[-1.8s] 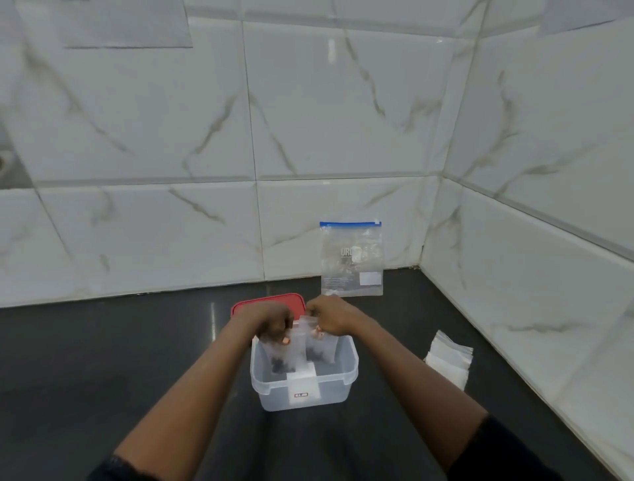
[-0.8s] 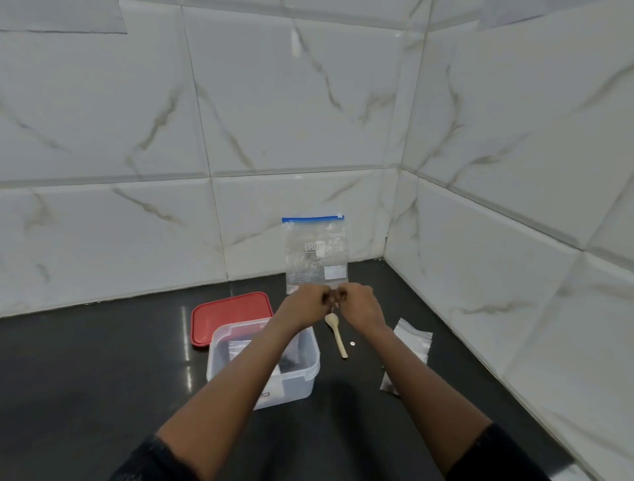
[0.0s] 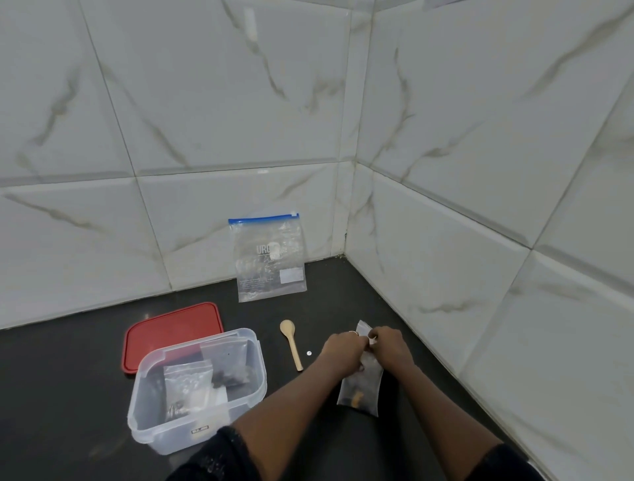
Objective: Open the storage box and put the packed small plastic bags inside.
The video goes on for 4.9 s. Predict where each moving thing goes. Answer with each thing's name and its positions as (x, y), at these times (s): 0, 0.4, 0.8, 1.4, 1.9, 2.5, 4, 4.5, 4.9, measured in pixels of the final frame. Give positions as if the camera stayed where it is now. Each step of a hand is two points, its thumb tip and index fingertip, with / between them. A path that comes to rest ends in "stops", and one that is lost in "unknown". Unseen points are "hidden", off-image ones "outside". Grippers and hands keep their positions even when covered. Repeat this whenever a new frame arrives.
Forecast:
small clear packed bag: (361, 387) (343, 375) (286, 335) (160, 394) (186, 391) (187, 388) (187, 388) hidden hidden
small clear packed bag: (372, 361) (372, 371) (327, 317) (218, 368) (228, 378) (222, 372) (222, 372) hidden hidden
small clear packed bag: (362, 349) (362, 349) (362, 349) (362, 349) (362, 349) (362, 349) (341, 312) (243, 317) (204, 366)
left hand: (358, 362)/(361, 344) (343, 342)/(342, 338) (292, 306)/(292, 301) (167, 352)/(192, 344) (185, 371)/(191, 360) (298, 315)/(303, 314) (329, 300)/(331, 301) (224, 289)/(238, 293) (190, 329)/(188, 341)
right hand: (370, 343)/(370, 340) (377, 343)/(367, 349) (335, 296)/(328, 298) (226, 332)/(217, 335) (224, 351)/(219, 356) (310, 307)/(309, 315) (349, 304)/(344, 301) (266, 291)/(262, 287) (240, 325)/(229, 327)

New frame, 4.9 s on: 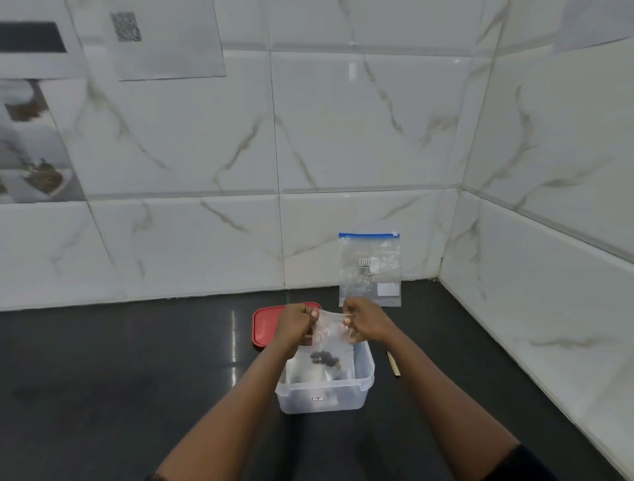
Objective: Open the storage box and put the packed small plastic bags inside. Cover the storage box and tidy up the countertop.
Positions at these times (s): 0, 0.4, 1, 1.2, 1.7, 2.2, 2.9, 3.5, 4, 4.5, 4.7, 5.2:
small clear packed bag: (330, 344) (322, 366) (318, 365) (318, 365) (318, 365) (318, 365) hidden hidden hidden hidden hidden hidden
red box lid: (276, 323) (276, 323) (276, 323) (290, 319) (293, 311) (317, 316) (323, 354) stops
clear plastic storage box: (325, 378) (325, 378) (325, 378) (325, 378) (325, 378) (325, 378) (325, 378) (325, 378) (325, 378) (325, 378) (325, 378) (324, 393)
left hand: (313, 315)/(315, 324) (305, 360)/(306, 360) (268, 320)/(267, 321) (257, 326)/(261, 332) (253, 297)/(256, 314) (285, 311)/(280, 310) (277, 328)/(278, 342) (280, 325)/(284, 347) (278, 328)/(281, 349) (271, 332)/(271, 346) (269, 333)/(267, 350) (317, 331)/(305, 322)
right hand: (353, 320)/(346, 319) (336, 360)/(334, 354) (332, 312)/(332, 321) (319, 321)/(324, 325) (319, 295)/(326, 304) (351, 308)/(356, 301) (369, 330)/(366, 338) (363, 321)/(367, 334) (363, 324)/(363, 336) (370, 329)/(372, 351) (370, 332)/(366, 356) (366, 331)/(367, 350)

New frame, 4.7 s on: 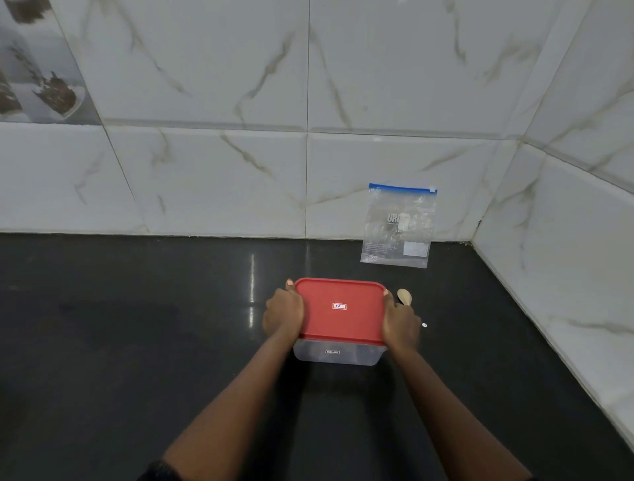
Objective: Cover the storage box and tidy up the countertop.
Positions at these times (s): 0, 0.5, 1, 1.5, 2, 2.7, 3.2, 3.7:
red box lid: (341, 310) (341, 307) (319, 276) (299, 246) (289, 230) stops
clear plastic storage box: (339, 349) (338, 345) (317, 308) (298, 276) (289, 258) stops
small wooden spoon: (405, 300) (405, 300) (414, 303) (410, 298) (369, 264) (343, 252) (342, 259) (342, 259)
left hand: (286, 282)/(284, 298) (338, 286)/(325, 275) (339, 299)/(338, 270) (320, 268)/(319, 240) (308, 247)/(307, 224) (318, 248)/(319, 229) (331, 271)/(337, 246) (366, 255)/(353, 246)
right hand: (393, 293)/(385, 315) (388, 291)/(386, 309) (401, 309)/(408, 311) (416, 315)/(414, 314) (369, 283)/(371, 291) (349, 265)/(347, 269) (373, 262)/(372, 261) (417, 265)/(434, 261)

